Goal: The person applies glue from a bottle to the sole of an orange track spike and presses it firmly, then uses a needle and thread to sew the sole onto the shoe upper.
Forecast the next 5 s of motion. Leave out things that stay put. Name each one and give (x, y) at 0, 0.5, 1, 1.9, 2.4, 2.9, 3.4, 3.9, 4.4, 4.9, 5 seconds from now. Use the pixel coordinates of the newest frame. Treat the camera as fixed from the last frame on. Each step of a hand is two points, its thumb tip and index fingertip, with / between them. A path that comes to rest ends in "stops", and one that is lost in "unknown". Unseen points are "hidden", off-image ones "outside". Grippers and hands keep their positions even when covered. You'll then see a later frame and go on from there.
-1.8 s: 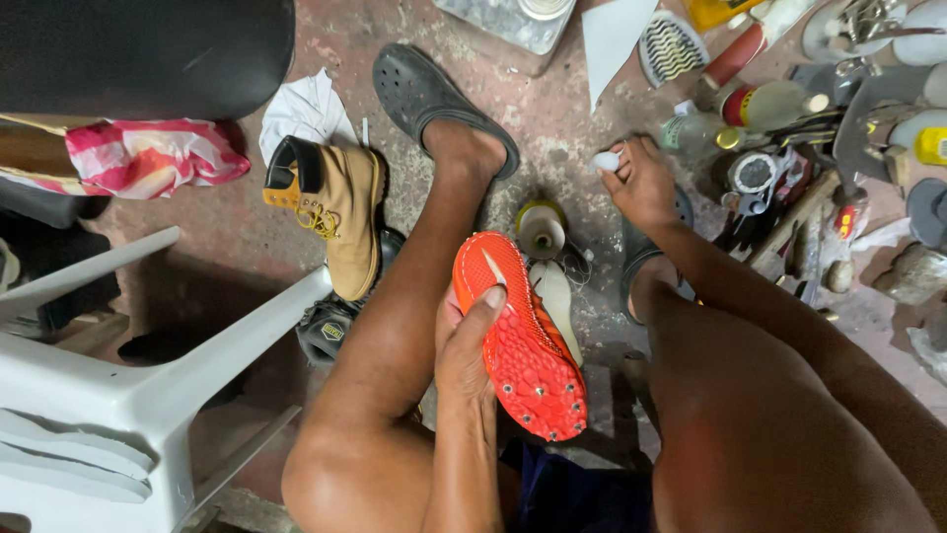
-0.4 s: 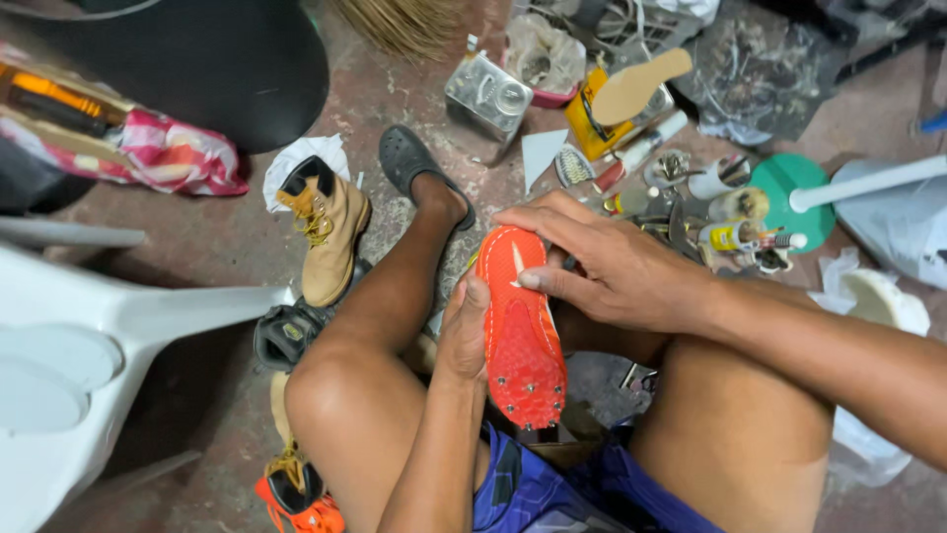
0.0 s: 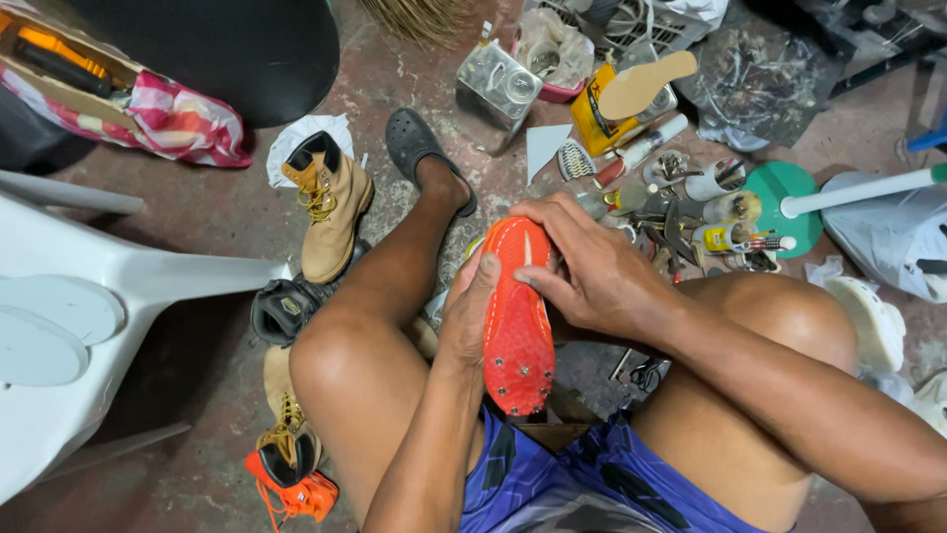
orange track spike shoe: (516, 315) (512, 312) (516, 301) (524, 225) (518, 203) (483, 207) (515, 186) (498, 194) (489, 200) (481, 200) (481, 202)
left hand: (483, 257)/(520, 231) (473, 251)/(514, 224) (494, 265)/(517, 218) (406, 208)/(414, 206) (419, 227)/(433, 225) (366, 214)/(404, 216) (480, 235)/(514, 237) (490, 239)/(511, 223) (494, 250)/(510, 208) (488, 246)/(506, 220) (492, 247)/(511, 222)
right hand: (518, 275)/(513, 206) (515, 274)/(511, 204) (514, 278)/(510, 215) (557, 204)/(551, 158) (602, 161)/(575, 158) (582, 175)/(549, 199) (539, 234)/(540, 224) (543, 240)/(541, 219) (548, 246)/(544, 221) (557, 252)/(552, 226) (559, 250)/(555, 224)

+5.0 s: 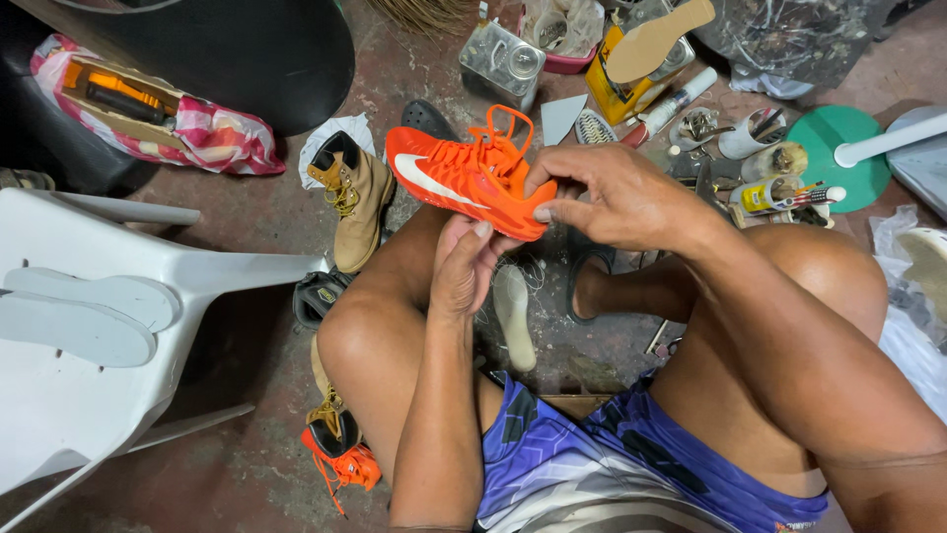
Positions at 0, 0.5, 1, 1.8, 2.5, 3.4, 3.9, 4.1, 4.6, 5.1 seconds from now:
orange track spike shoe: (468, 181) (472, 186) (479, 188) (881, 146) (799, 456) stops
orange track spike shoe: (345, 463) (345, 463) (345, 463) (345, 463) (345, 463) (345, 463) (313, 456) (311, 465) (257, 475) (401, 311)
left hand: (484, 223)/(505, 196) (477, 220)/(511, 200) (488, 231)/(506, 192) (496, 226)/(506, 230) (519, 240)/(516, 234) (284, 509)/(314, 484) (335, 465)/(325, 472) (345, 469)/(323, 470) (288, 509)/(291, 500) (400, 452)/(391, 372)
right hand: (543, 218)/(538, 192) (558, 222)/(547, 198) (572, 210)/(560, 190) (888, 269)/(925, 227) (748, 481)/(780, 467) (624, 318)/(642, 300) (670, 280)/(670, 263) (660, 274)/(660, 260) (603, 274)/(606, 259) (506, 373)/(485, 338)

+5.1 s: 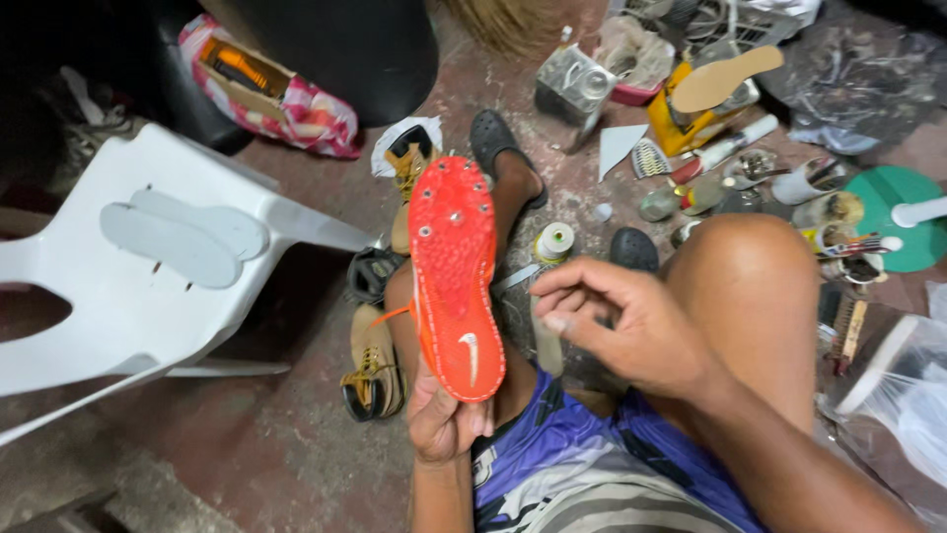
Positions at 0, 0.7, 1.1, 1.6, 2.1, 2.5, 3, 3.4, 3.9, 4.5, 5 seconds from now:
orange track spike shoe: (454, 278) (618, 197) (609, 189) (546, 172) (535, 165) (531, 179) (503, 181) (534, 181) (547, 191) (538, 162) (495, 161)
small white plastic glue bottle: (602, 212) (602, 212) (602, 212) (602, 212) (602, 212) (602, 212) (602, 212) (602, 212) (608, 216) (703, 137) (636, 195)
left hand: (444, 388)/(443, 322) (572, 261)/(601, 234) (569, 266)/(594, 238) (540, 257)/(553, 223) (528, 249)/(545, 217) (508, 245)/(529, 205) (493, 229)/(507, 208) (519, 217)/(529, 203) (531, 219)/(541, 214) (537, 217)/(546, 187) (509, 228)/(523, 183)
right hand: (551, 322)/(536, 293) (600, 310)/(633, 241) (605, 276)/(630, 234) (575, 294)/(584, 239) (582, 287)/(562, 248) (910, 250)/(889, 209) (708, 324)/(700, 317) (627, 251)/(640, 229) (608, 214)/(614, 195) (695, 149)/(702, 117) (616, 198)/(624, 156)

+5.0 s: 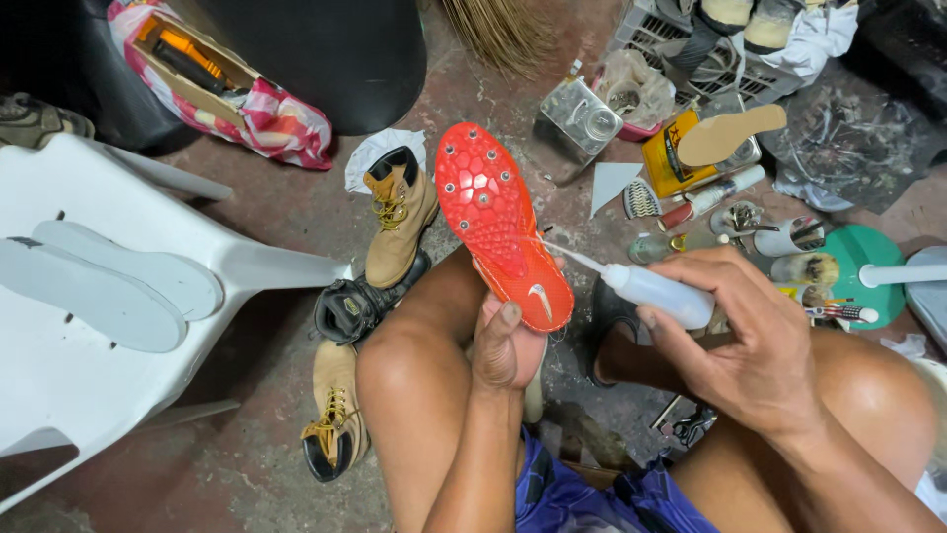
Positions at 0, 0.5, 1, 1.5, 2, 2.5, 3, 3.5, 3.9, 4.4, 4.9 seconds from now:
orange track spike shoe: (499, 227) (494, 225) (503, 227) (506, 226) (508, 225) (512, 223) (512, 234) (544, 206) (535, 228) stops
small white plastic glue bottle: (658, 295) (629, 308) (637, 310) (643, 312) (650, 313) (669, 272) (609, 276) (651, 264) (661, 274) (642, 279) (639, 277)
left hand: (510, 313)/(526, 251) (506, 306)/(520, 248) (512, 308)/(526, 252) (515, 307)/(531, 251) (518, 308)/(537, 250) (520, 302)/(539, 245) (542, 313)/(548, 248) (567, 299)/(548, 251) (551, 286)/(501, 210) (540, 279)/(506, 214) (553, 292)/(515, 214)
right hand: (646, 309)/(664, 267) (622, 325)/(632, 285) (629, 327)/(642, 289) (634, 330)/(644, 288) (641, 330)/(649, 288) (653, 291)/(667, 253) (575, 301)/(591, 253) (606, 289)/(629, 242) (600, 300)/(636, 247) (581, 312)/(617, 252) (579, 310)/(614, 251)

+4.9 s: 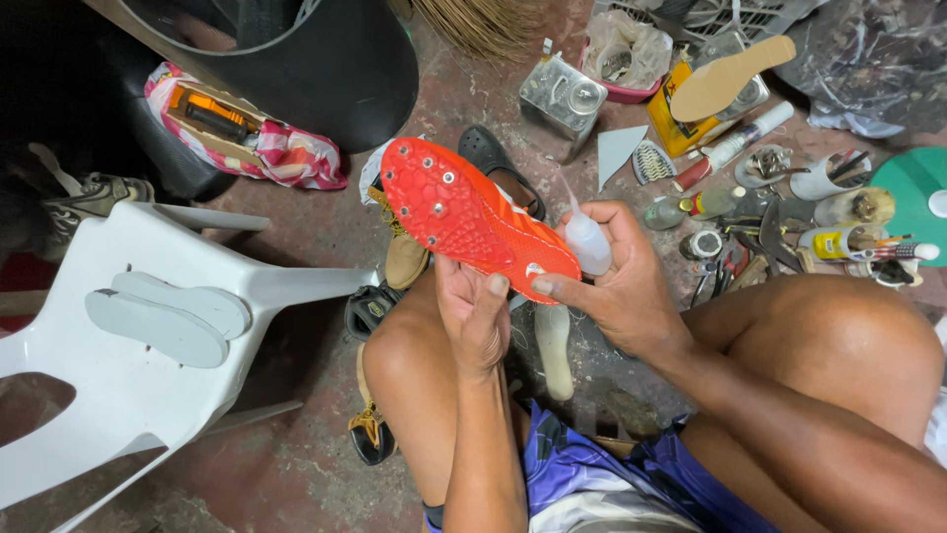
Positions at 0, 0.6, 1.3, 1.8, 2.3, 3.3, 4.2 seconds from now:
orange track spike shoe: (475, 219) (472, 228) (477, 234) (478, 235) (473, 246) stops
small white plastic glue bottle: (587, 243) (584, 243) (588, 240) (587, 237) (618, 259) (599, 280) (599, 282)
left hand: (500, 274)/(462, 206) (480, 281)/(458, 218) (454, 274)/(463, 234) (471, 277)/(456, 226) (468, 275)/(454, 242) stops
right hand: (540, 285)/(569, 221) (540, 285)/(564, 225) (547, 283)/(568, 219) (559, 270)/(567, 223) (598, 271)/(609, 232) (588, 293)/(589, 253) (591, 295)/(592, 258)

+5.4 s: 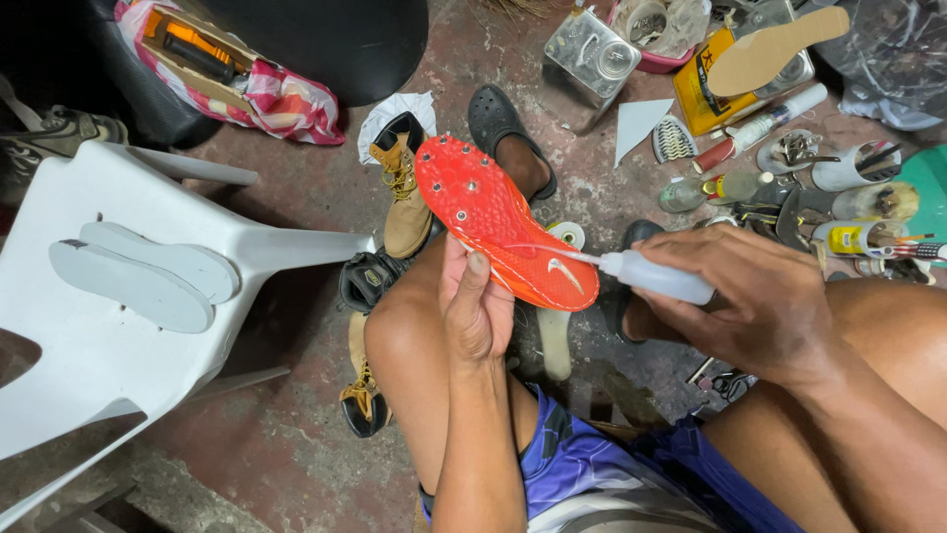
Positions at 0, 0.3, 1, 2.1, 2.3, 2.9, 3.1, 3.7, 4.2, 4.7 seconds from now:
orange track spike shoe: (502, 224) (508, 226) (513, 228) (495, 254) (510, 265) (525, 274) stops
small white plastic glue bottle: (657, 277) (638, 247) (602, 278) (675, 225) (662, 241) (665, 255) (663, 256) (668, 255) (683, 249) (694, 243)
left hand: (479, 255)/(475, 202) (471, 262)/(486, 196) (487, 238)/(490, 200) (424, 243)/(487, 223) (435, 243)/(497, 243) (448, 245)/(505, 246) (450, 247)/(514, 245) (456, 247)/(525, 245) (455, 245)/(521, 250) (451, 244)/(524, 237)
right hand: (651, 290)/(658, 246) (622, 257)/(629, 210) (571, 298)/(583, 236) (667, 247)/(674, 210) (659, 263)/(669, 202) (659, 278)/(673, 210) (656, 281)/(673, 211) (658, 282)/(681, 210) (671, 276)/(699, 204) (679, 268)/(714, 198)

